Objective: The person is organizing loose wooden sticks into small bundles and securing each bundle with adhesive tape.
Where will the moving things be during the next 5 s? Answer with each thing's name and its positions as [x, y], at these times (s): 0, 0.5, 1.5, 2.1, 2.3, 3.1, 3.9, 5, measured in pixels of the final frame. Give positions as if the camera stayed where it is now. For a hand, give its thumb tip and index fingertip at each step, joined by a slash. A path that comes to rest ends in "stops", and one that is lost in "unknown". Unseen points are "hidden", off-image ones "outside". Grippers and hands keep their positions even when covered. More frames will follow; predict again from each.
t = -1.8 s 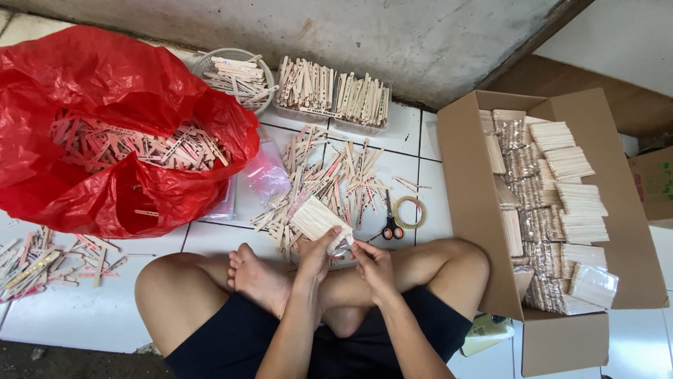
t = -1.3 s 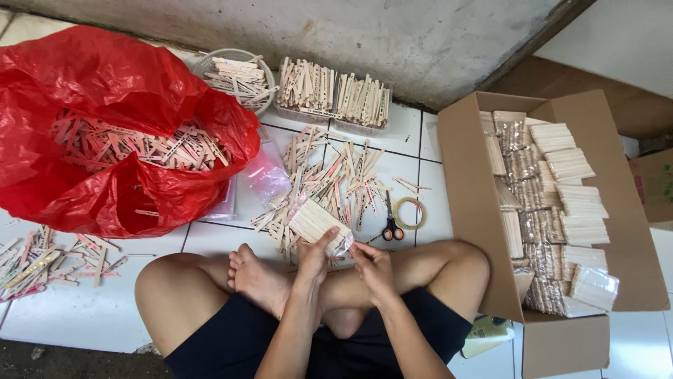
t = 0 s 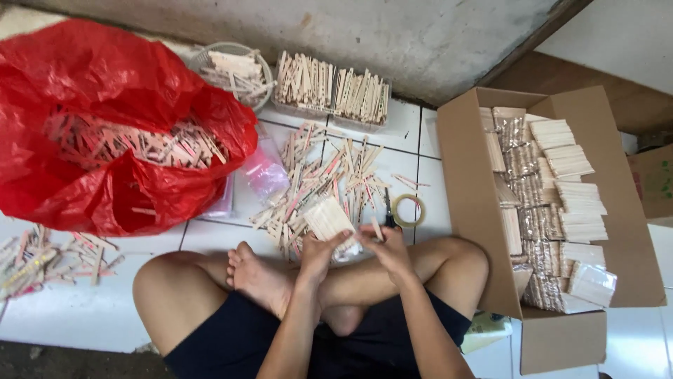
bundle of wooden sticks in clear plastic: [329, 222] [338, 228] [314, 221] [313, 221] [314, 223] [343, 231] [320, 222] [320, 220]
left hand: [358, 231]/[340, 230] [361, 239]/[348, 234] [330, 216]/[320, 221] [328, 214]/[320, 219] [327, 214]/[321, 221] [364, 239]/[354, 239] [330, 224]/[331, 234] [330, 227]/[323, 233]
right hand: [353, 238]/[357, 231] [352, 247]/[354, 245] [342, 259]/[337, 245] [343, 258]/[337, 243] [342, 258]/[337, 245] [351, 253]/[358, 247] [345, 265]/[342, 253] [344, 257]/[339, 246]

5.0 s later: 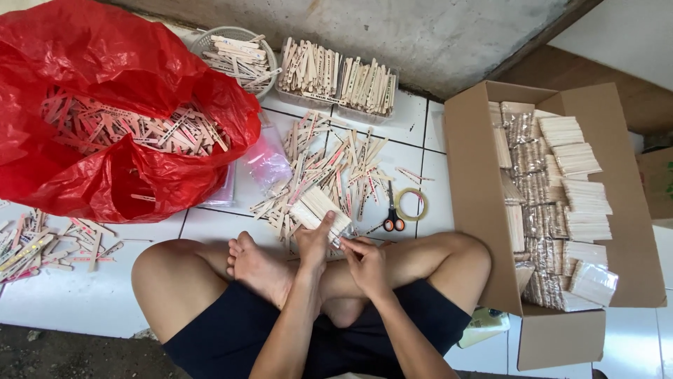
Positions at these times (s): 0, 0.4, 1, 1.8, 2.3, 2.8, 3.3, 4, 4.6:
bundle of wooden sticks in clear plastic: [320, 213] [327, 212] [331, 215] [321, 216] [338, 233] [345, 239] [344, 240] [331, 214] [347, 219]
roll of clear adhesive tape: [411, 203] [411, 203] [411, 203] [411, 203] [411, 203] [411, 203] [411, 203] [411, 194] [385, 201]
left hand: [330, 220]/[321, 225] [348, 230]/[338, 223] [353, 232]/[346, 224] [325, 214]/[318, 213] [338, 225]/[332, 222] [347, 234]/[344, 228] [346, 233]/[338, 217] [326, 197]/[325, 194] [370, 213]/[358, 181]
right hand: [343, 250]/[339, 240] [351, 244]/[350, 239] [352, 242]/[350, 243] [344, 242]/[342, 239] [357, 252]/[362, 222] [356, 232]/[354, 222] [352, 226]/[355, 228] [387, 198]/[389, 193] [384, 224]/[384, 214]

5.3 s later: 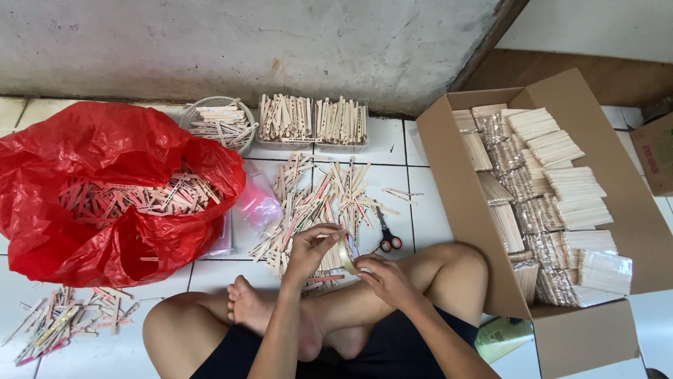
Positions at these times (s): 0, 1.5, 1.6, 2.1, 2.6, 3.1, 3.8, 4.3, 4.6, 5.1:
roll of clear adhesive tape: [348, 256] [353, 273] [353, 272] [354, 273] [355, 271] [354, 269] [399, 227] stops
black and orange scissors: [387, 234] [386, 233] [387, 230] [389, 251] [395, 229] [384, 233] [387, 236] stops
left hand: [339, 237]/[341, 234] [338, 229]/[343, 231] [339, 229]/[344, 230] [341, 228]/[346, 231] [338, 225]/[344, 225] [339, 231]/[344, 213] [323, 231]/[328, 218] [319, 233]/[320, 221] [316, 247]/[308, 242] [321, 248]/[317, 241]
right hand: [360, 274]/[356, 269] [392, 250]/[396, 242] [393, 249]/[396, 241] [410, 268]/[398, 258] [405, 243]/[401, 238] [399, 235]/[398, 241] [367, 222]/[371, 219] [344, 233]/[341, 229] [333, 240]/[347, 217] [347, 243]/[376, 218]

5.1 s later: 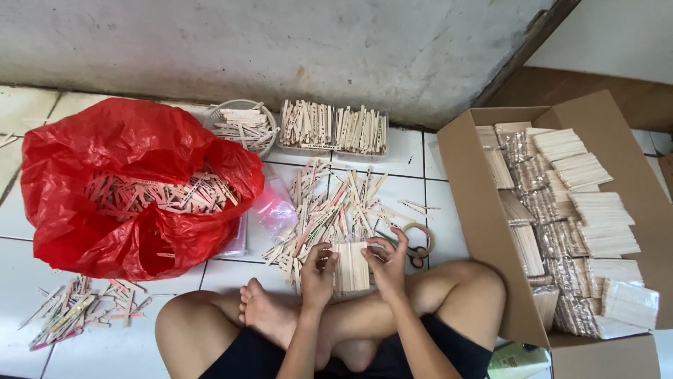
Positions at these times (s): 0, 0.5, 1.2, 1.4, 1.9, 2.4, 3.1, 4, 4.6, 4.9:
bundle of wooden sticks in clear plastic: [350, 266] [351, 272] [353, 280] stops
right hand: [363, 251]/[393, 228] [362, 255]/[390, 232] [366, 257]/[397, 239] [368, 256]/[399, 238] [366, 256]/[382, 233] [367, 253]/[374, 235] [371, 235]/[378, 225] [356, 256]/[366, 233] [363, 266]/[371, 226] [369, 267]/[367, 267]

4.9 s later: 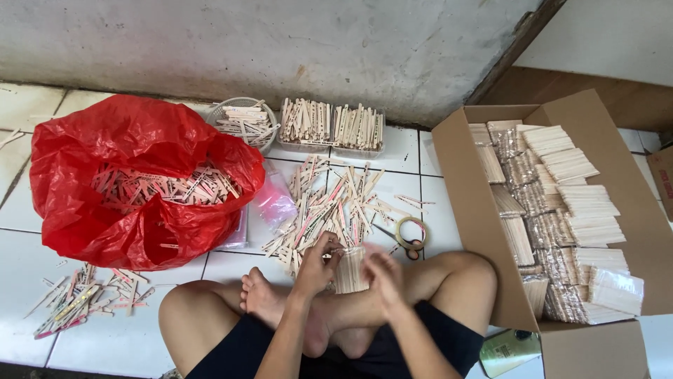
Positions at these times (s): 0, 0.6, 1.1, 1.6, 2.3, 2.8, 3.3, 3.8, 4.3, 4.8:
bundle of wooden sticks in clear plastic: [350, 270] [351, 269] [352, 269] [352, 271] [354, 269] [354, 270] [356, 263] [375, 240] [439, 230] [505, 227]
left hand: [340, 255]/[340, 242] [340, 258]/[350, 246] [340, 257]/[351, 247] [339, 257]/[355, 250] [340, 254]/[353, 247] [343, 254]/[349, 246] [347, 260]/[351, 255] [367, 250]/[370, 243] [438, 229]/[434, 228] [502, 239]/[500, 232]
right hand: [367, 260]/[365, 260] [358, 274]/[352, 259] [356, 270]/[353, 262] [354, 261]/[354, 273] [354, 267]/[355, 282] [359, 249]/[358, 245] [366, 254]/[365, 238] [388, 240]/[384, 231] [438, 236]/[443, 235] [457, 224]/[445, 216]

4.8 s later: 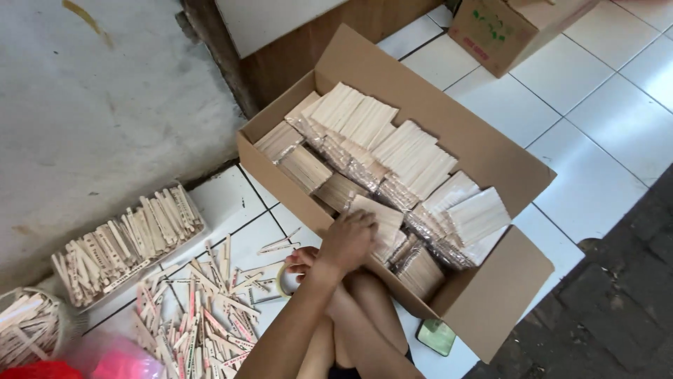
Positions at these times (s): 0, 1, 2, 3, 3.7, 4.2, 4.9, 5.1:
small handful of wooden sticks: hidden hidden [264, 288] [234, 289] [232, 300] [250, 296] [234, 296] [227, 301]
left hand: [377, 240]/[376, 229] [239, 296]/[235, 302] [236, 305]/[239, 298] [238, 307]/[239, 300] [234, 311]/[229, 300] [218, 310]/[211, 311] [204, 302]/[198, 286] [222, 306]/[215, 291]
right hand: [338, 240]/[327, 236] [289, 255]/[292, 246] [257, 285]/[258, 281] [233, 297]/[234, 293] [235, 305]/[239, 294] [242, 296]/[250, 286] [231, 304]/[233, 295] [237, 307]/[236, 301]

